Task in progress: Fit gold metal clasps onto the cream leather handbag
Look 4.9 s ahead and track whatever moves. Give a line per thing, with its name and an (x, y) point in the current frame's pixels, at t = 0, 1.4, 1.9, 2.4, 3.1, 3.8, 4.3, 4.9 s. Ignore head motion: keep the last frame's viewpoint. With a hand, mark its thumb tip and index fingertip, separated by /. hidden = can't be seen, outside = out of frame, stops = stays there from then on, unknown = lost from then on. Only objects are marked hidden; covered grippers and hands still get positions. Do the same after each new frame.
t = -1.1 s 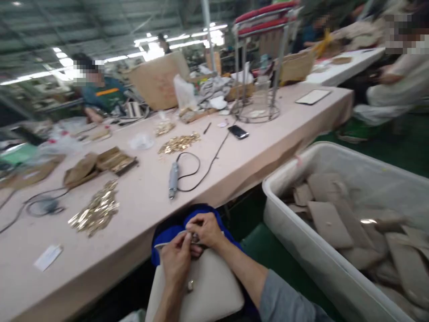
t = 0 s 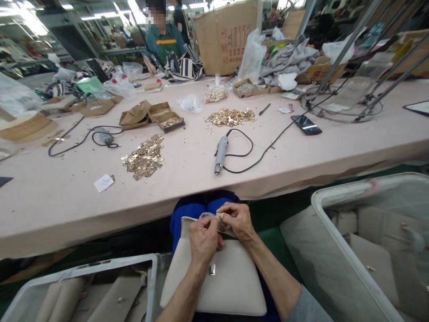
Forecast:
cream leather handbag: (216, 276) (181, 244) (174, 241) (185, 252) (207, 274) (208, 274) (206, 273) (206, 278)
gold metal clasp plate: hidden hidden (147, 165) (139, 156) (219, 216) (210, 213) (210, 215) (209, 217)
left hand: (219, 216)/(225, 225) (212, 215)/(215, 218) (203, 217)/(205, 217) unknown
right hand: (220, 215)/(218, 213) (196, 195)/(198, 197) (151, 167)/(150, 166) (139, 160)/(139, 157) (217, 207)/(215, 206) (211, 205)/(209, 207) (211, 209)/(207, 206) (211, 217)/(203, 212)

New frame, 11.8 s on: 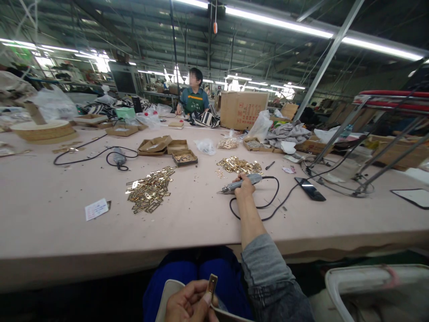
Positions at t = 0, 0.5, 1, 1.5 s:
cream leather handbag: hidden hidden (169, 310) outside
grey electric screwdriver: (241, 183) (241, 184) (247, 182) (271, 263)
right hand: (240, 173)/(244, 177) (240, 174)/(244, 177) (245, 169)/(249, 174) (251, 248)/(258, 244)

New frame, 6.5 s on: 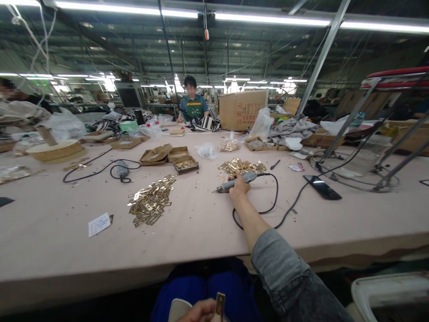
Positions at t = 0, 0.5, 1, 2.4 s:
grey electric screwdriver: (236, 182) (238, 182) (243, 180) outside
right hand: (239, 169)/(239, 175) (240, 169)/(241, 176) (244, 164)/(247, 171) outside

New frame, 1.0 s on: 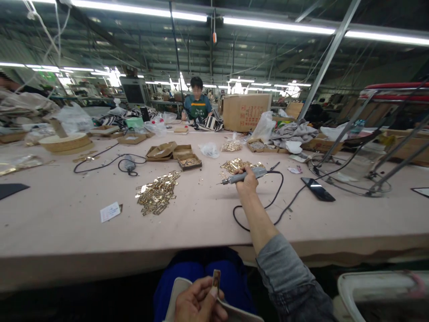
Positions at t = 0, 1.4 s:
grey electric screwdriver: (244, 176) (248, 307)
right hand: (246, 161)/(248, 168) (220, 293)/(225, 291)

